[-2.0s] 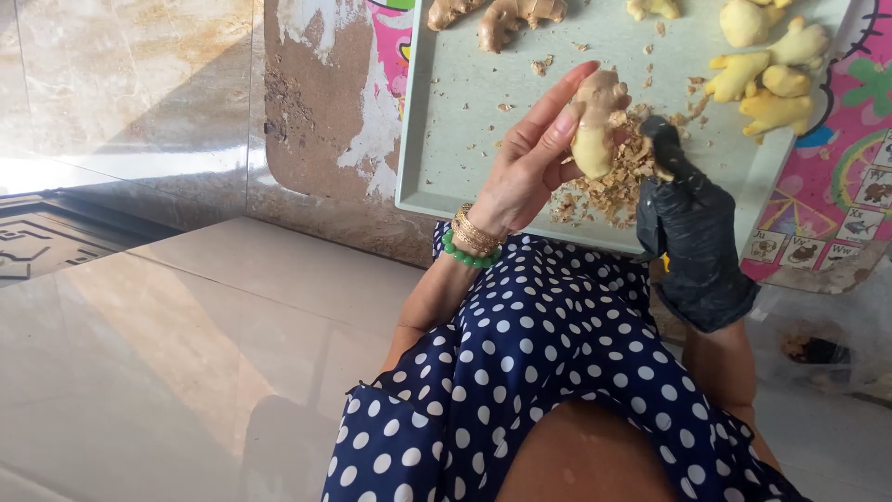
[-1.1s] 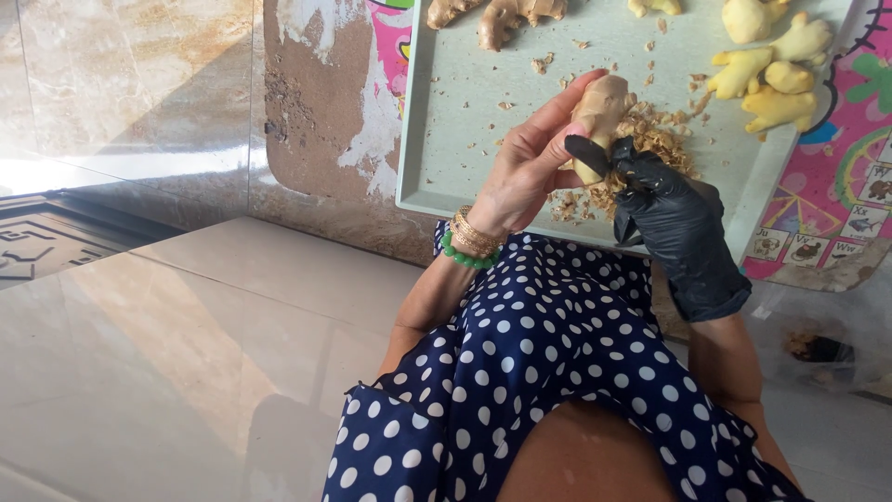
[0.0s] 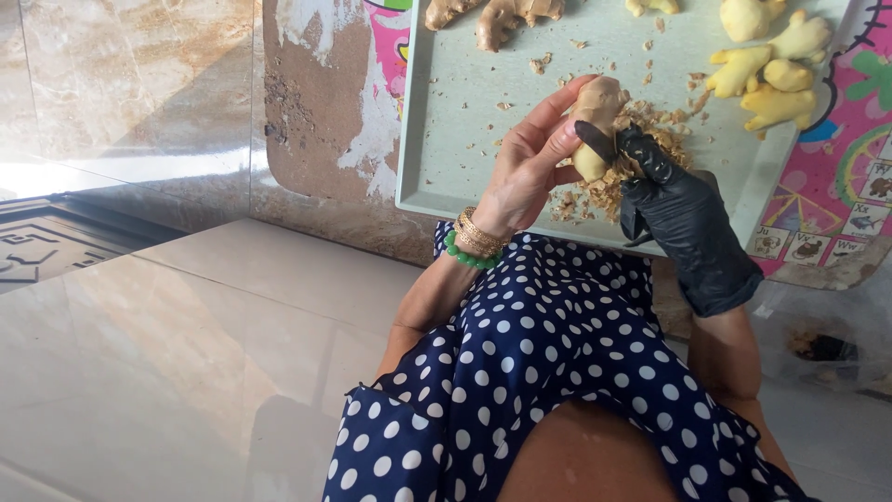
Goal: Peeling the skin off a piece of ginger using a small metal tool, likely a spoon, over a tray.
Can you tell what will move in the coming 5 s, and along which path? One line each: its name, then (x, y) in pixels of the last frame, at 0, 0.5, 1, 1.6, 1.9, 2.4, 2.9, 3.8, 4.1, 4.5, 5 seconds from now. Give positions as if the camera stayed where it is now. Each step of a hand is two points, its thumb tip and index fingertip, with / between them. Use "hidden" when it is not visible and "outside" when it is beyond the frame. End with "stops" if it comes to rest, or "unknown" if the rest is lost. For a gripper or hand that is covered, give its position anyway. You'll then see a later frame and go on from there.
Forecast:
small knife with yellow handle: (622, 166) (645, 164) (619, 196) (614, 184) (616, 189) (644, 172) (616, 185) (618, 187) (614, 174) (647, 170) (620, 176)
left hand: (577, 136)/(584, 84) (572, 119)/(595, 79) (568, 115)/(598, 66) (578, 122)/(595, 67) (577, 119)/(594, 68) (579, 117)/(609, 68) (587, 129)/(604, 73) (589, 129)/(606, 78) (581, 132)/(595, 76) (582, 119)/(608, 78) (586, 126)/(605, 83)
right hand: (632, 192)/(624, 140) (646, 164)/(645, 115) (627, 213)/(625, 196) (623, 201)/(615, 159) (625, 211)/(620, 158) (637, 182)/(642, 127) (631, 211)/(628, 155) (627, 205)/(626, 152) (624, 184)/(614, 145) (650, 183)/(638, 154) (631, 195)/(623, 152)

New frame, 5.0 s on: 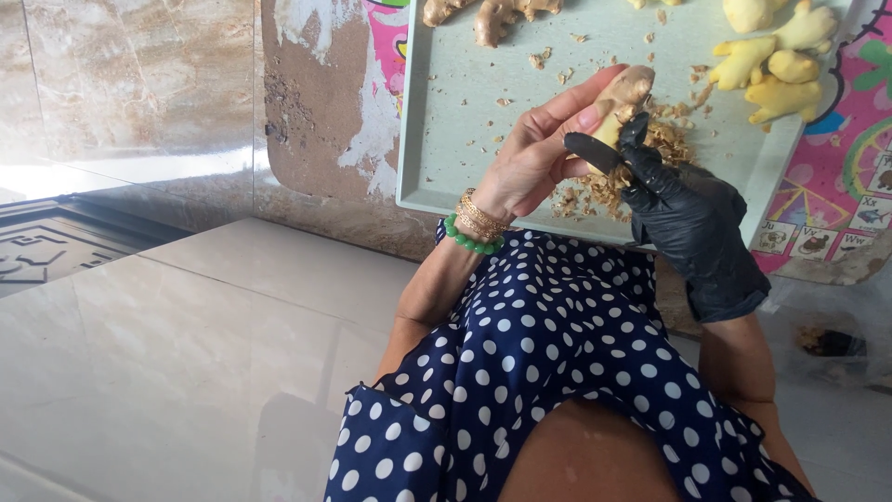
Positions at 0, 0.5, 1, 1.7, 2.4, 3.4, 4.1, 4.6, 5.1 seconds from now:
partly peeled ginger piece: (616, 112) (613, 103) (624, 119) (615, 114) (626, 142) (618, 123) stops
small knife with yellow handle: (624, 173) (625, 161) (645, 171) (628, 155) (668, 138) (625, 179) (628, 175) (651, 169) (626, 163)
left hand: (589, 122)/(608, 78) (593, 132)/(599, 67) (599, 124)/(619, 78) (592, 128)/(607, 79) (602, 127)/(630, 98) (590, 128)/(615, 84) (592, 134)/(615, 81) (589, 125)/(619, 84) (592, 142)/(611, 87)
right hand: (636, 192)/(627, 148) (630, 179)/(628, 142) (647, 184)/(645, 144) (639, 169)/(635, 131) (657, 140)/(675, 96) (635, 204)/(634, 145) (640, 199)/(640, 149) (651, 175)/(650, 125) (639, 184)/(634, 144)

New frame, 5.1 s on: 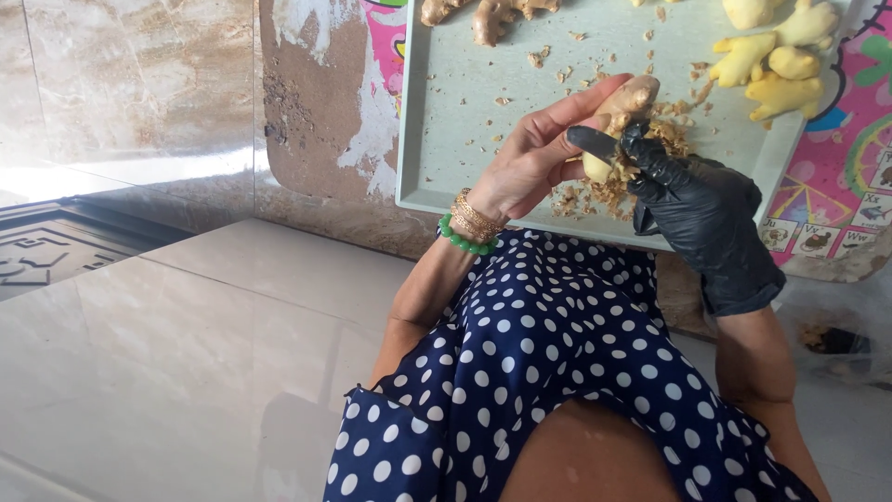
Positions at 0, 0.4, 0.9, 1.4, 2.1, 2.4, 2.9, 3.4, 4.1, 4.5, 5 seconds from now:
partly peeled ginger piece: (619, 119) (613, 111) (598, 103) (609, 121) (611, 122) (614, 126) (614, 127) (597, 130) (607, 123) (610, 136) (613, 143)
small knife with yellow handle: (626, 160) (623, 150) (662, 141) (640, 179) (621, 189) (630, 189) (631, 175) (650, 192) (625, 179) (670, 183) (635, 194)
left hand: (591, 140)/(609, 84) (586, 128)/(605, 79) (566, 106)/(600, 72) (578, 133)/(603, 86) (589, 154)/(604, 82) (592, 161)/(605, 85) (593, 155)/(606, 86) (569, 152)/(590, 85) (588, 158)/(604, 80) (585, 161)/(606, 93) (593, 210)/(615, 104)
right hand: (639, 181)/(634, 141) (632, 166)/(629, 133) (668, 141)/(639, 123) (645, 198)/(649, 131) (637, 204)/(630, 157) (635, 212)/(641, 151) (636, 183)/(624, 164) (647, 202)/(640, 190) (627, 187)/(623, 171) (663, 182)/(656, 137) (658, 213)/(641, 160)

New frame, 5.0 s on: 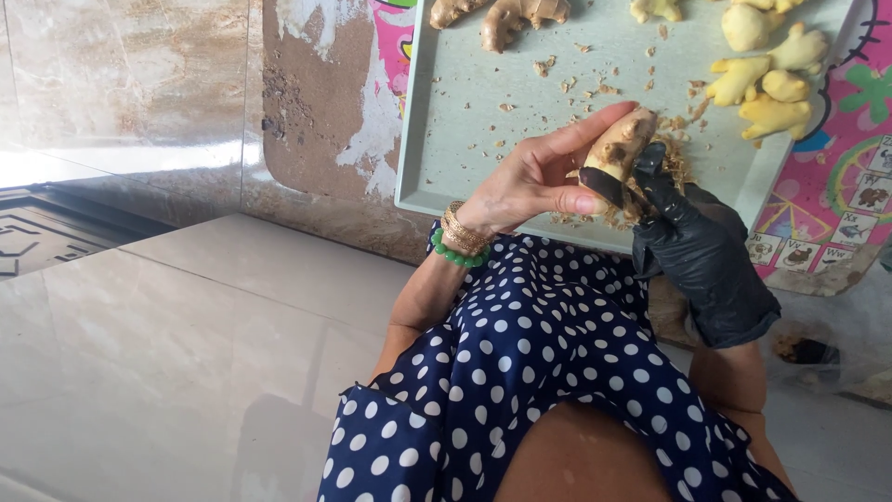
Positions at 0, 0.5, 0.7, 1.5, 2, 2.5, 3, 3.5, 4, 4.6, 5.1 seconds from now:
partly peeled ginger piece: (617, 152) (615, 151) (600, 154) (574, 123) (596, 132) (606, 142) (614, 147) (615, 148) (612, 157) (608, 139) (609, 147)
small knife with yellow handle: (631, 204) (635, 187) (627, 185) (646, 168) (627, 184) (625, 213) (632, 197) (637, 199) (642, 191) (629, 187) (635, 185)
left hand: (594, 217)/(621, 115) (600, 206)/(618, 111) (590, 189)/(604, 100) (555, 136)/(564, 90) (589, 181)/(590, 90) (585, 202)/(599, 104) (599, 208)/(612, 109) (602, 203)/(615, 108) (598, 209)/(614, 111) (592, 179)/(602, 97) (597, 187)/(613, 100)
right hand: (652, 223)/(639, 171) (633, 195)/(622, 164) (626, 195)/(614, 156) (657, 164)/(646, 224) (631, 199)/(634, 150) (628, 225)/(628, 175) (639, 204)/(642, 172) (639, 214)/(640, 162) (645, 194)/(635, 158) (636, 199)/(637, 162) (650, 203)/(642, 166)

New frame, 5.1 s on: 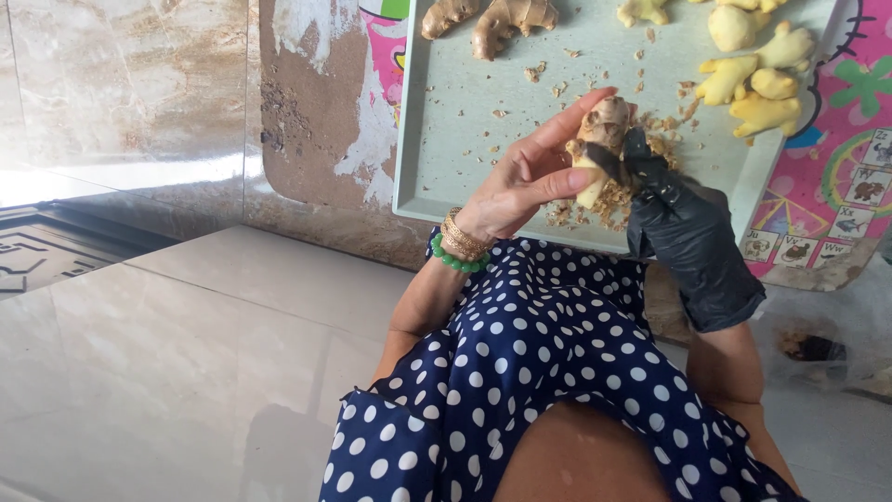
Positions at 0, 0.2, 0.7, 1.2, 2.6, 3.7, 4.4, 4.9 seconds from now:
partly peeled ginger piece: (599, 146) (604, 154) (598, 151) (583, 129) (592, 141) (602, 152) stops
small knife with yellow handle: (629, 184) (625, 198) (617, 176) (663, 165) (600, 191) (615, 180) (619, 185) (606, 180)
left hand: (589, 186)/(601, 100) (589, 206)/(607, 110) (593, 197)/(600, 104) (573, 129)/(597, 89) (579, 137)/(595, 92) (574, 146)/(612, 104) (566, 124)/(607, 96) (570, 128)/(613, 102)
right hand: (644, 201)/(634, 165) (639, 214)/(632, 167) (621, 182)/(616, 159) (677, 161)/(639, 112) (608, 206)/(606, 172) (614, 187)/(626, 164) (610, 177)/(638, 156) (617, 198)/(614, 150)

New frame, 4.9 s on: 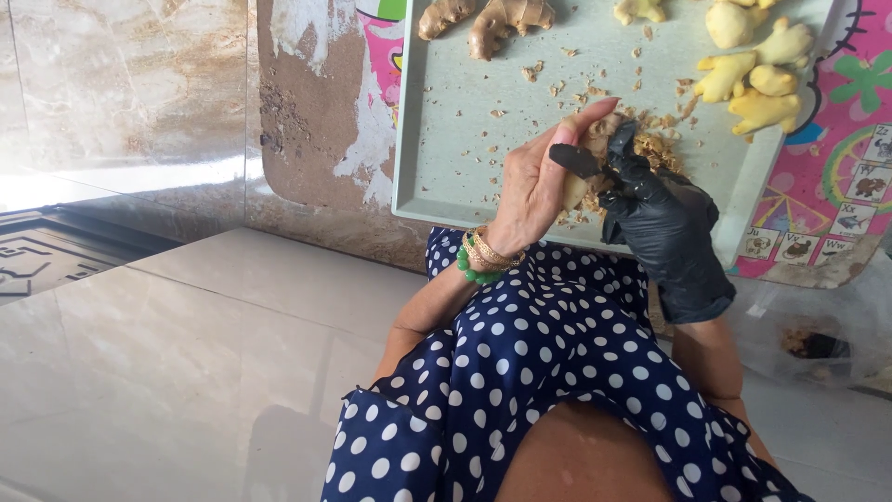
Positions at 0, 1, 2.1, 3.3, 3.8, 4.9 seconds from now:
partly peeled ginger piece: (592, 153) (467, 189) (620, 117) (614, 126) (607, 105) (602, 113)
small knife with yellow handle: (605, 180) (470, 172) (624, 153) (670, 189) (620, 165) (626, 147)
left hand: (565, 129)/(608, 103) (428, 169)/(438, 128) (589, 90)/(633, 71) (599, 99)/(640, 76) (580, 84)/(618, 87) (587, 92)/(613, 59)
right hand: (616, 197)/(612, 150) (478, 178)/(459, 170) (623, 171)/(638, 139) (668, 177)/(656, 103) (616, 176)/(644, 115) (625, 151)/(620, 106)

